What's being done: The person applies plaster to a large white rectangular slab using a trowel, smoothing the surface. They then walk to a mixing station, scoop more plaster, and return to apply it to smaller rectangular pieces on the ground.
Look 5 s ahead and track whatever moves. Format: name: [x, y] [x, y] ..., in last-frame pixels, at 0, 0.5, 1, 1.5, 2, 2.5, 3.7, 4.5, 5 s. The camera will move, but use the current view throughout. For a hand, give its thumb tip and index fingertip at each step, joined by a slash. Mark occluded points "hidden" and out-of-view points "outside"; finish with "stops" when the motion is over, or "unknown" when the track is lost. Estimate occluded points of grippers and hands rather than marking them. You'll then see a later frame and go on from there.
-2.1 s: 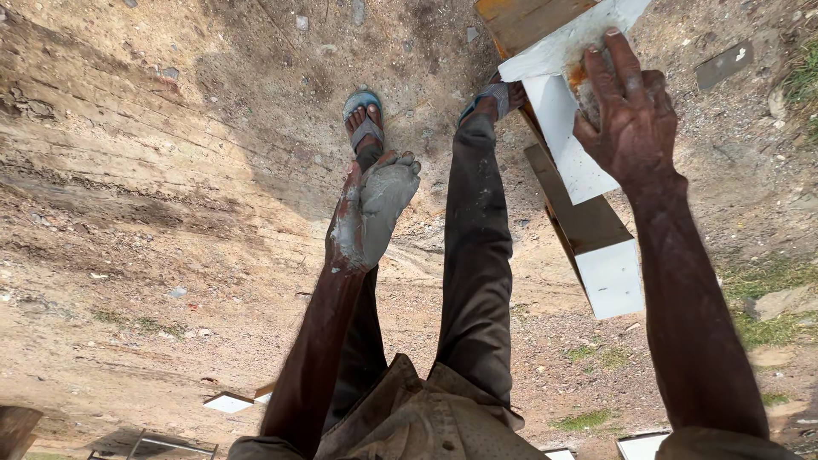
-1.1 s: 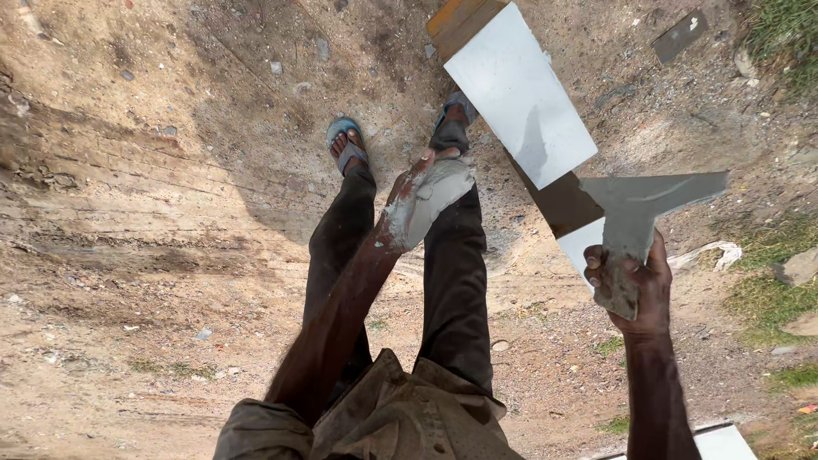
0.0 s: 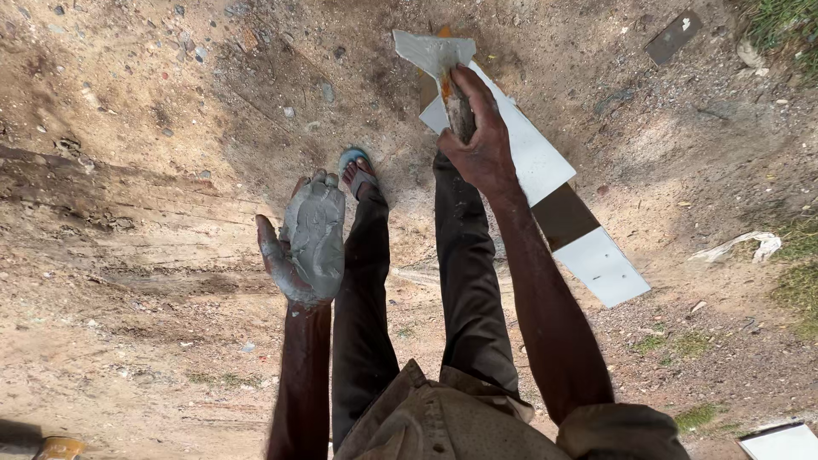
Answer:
wide putty scraper: [442, 66] [568, 172] [531, 305] [594, 271] [536, 319] [474, 176] [523, 176] [518, 182] [517, 178]
lump of grey plaster: [318, 233] [338, 236] [455, 299] [560, 223] [541, 259] [486, 141] [452, 27] [435, 11] outside
left hand: [255, 220]/[304, 180] [284, 213]/[334, 182] [404, 233]/[485, 238] [606, 187]/[612, 201] [659, 81]/[611, 116] [550, 47]/[546, 129] outside/[486, 45] outside/[478, 31] outside/[470, 17]
right hand: [445, 132]/[459, 70] [563, 201]/[574, 167] [539, 349]/[517, 299] [599, 333]/[590, 263] [561, 380]/[545, 292] [401, 205]/[478, 193] [503, 150]/[515, 186] [496, 161]/[508, 192] [495, 153]/[507, 187]

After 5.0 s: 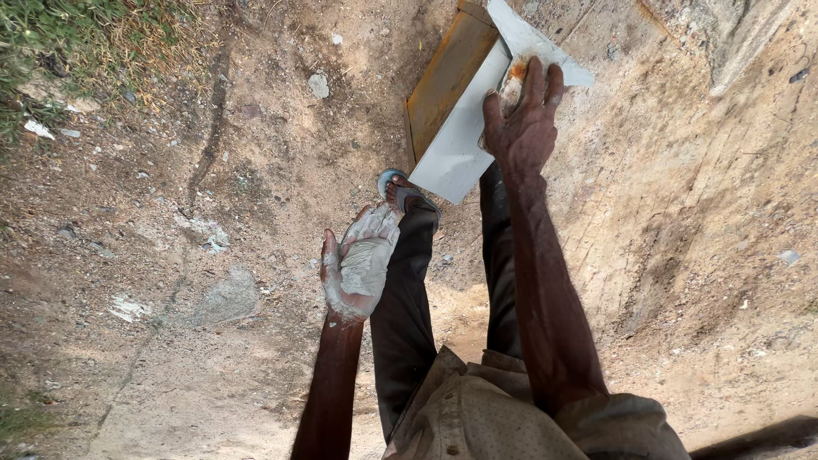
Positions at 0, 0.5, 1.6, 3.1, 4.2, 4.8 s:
wide putty scraper: [527, 54] [527, 55] [520, 88] [526, 51] [480, 138] [463, 233]
lump of grey plaster: [364, 263] [364, 264] [379, 257] [359, 247] [337, 267] [359, 268]
left hand: [324, 228]/[372, 207] [323, 232]/[369, 211] [343, 221]/[386, 202] [316, 220]/[362, 197] [291, 239]/[335, 211] [319, 238]/[367, 222]
right hand: [492, 97]/[540, 62] [487, 104]/[537, 67] [492, 131]/[534, 92] [494, 97]/[540, 60] [452, 171]/[487, 140] [504, 265]/[478, 253]

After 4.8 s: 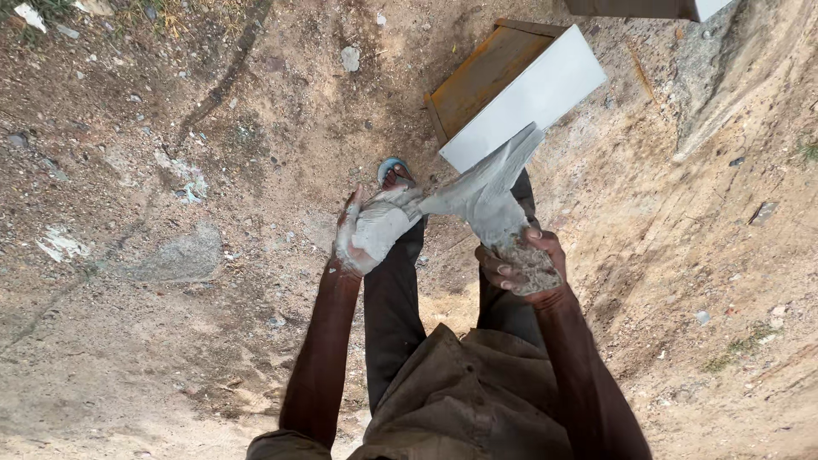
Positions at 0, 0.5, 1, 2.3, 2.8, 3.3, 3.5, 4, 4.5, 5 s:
wide putty scraper: [493, 204] [453, 228] [534, 49] [563, 70] [493, 143] [481, 202] [528, 227] [687, 386] outside outside
lump of grey plaster: [382, 226] [444, 184] [411, 186] [395, 202] [371, 213] [372, 228] [441, 226] [699, 365] outside [793, 176]
left hand: [352, 188]/[398, 184] [383, 169]/[449, 133] [365, 162]/[408, 129] [359, 176]/[398, 157] [329, 187]/[377, 162] [327, 200]/[369, 168] [375, 185]/[421, 152] outside outside [705, 168]/[743, 82]
right hand: [526, 238]/[504, 225] [475, 284]/[470, 223] [526, 121]/[551, 54] [533, 101]/[576, 81] [469, 171]/[500, 150] [493, 234]/[481, 201] [555, 272]/[526, 219] [757, 380]/[722, 397] outside outside

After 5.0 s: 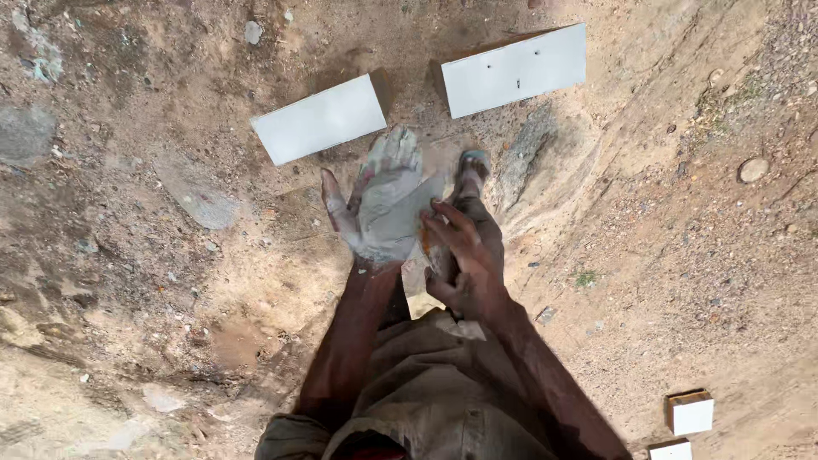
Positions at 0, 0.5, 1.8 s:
wide putty scraper: [419, 217] [527, 157] [486, 67]
lump of grey plaster: [387, 211] [466, 215] [506, 239]
left hand: [323, 172]/[385, 139] [394, 203]/[426, 164] [476, 235]/[488, 214]
right hand: [435, 271]/[429, 213] [582, 165]/[530, 159] [533, 72]/[489, 64]

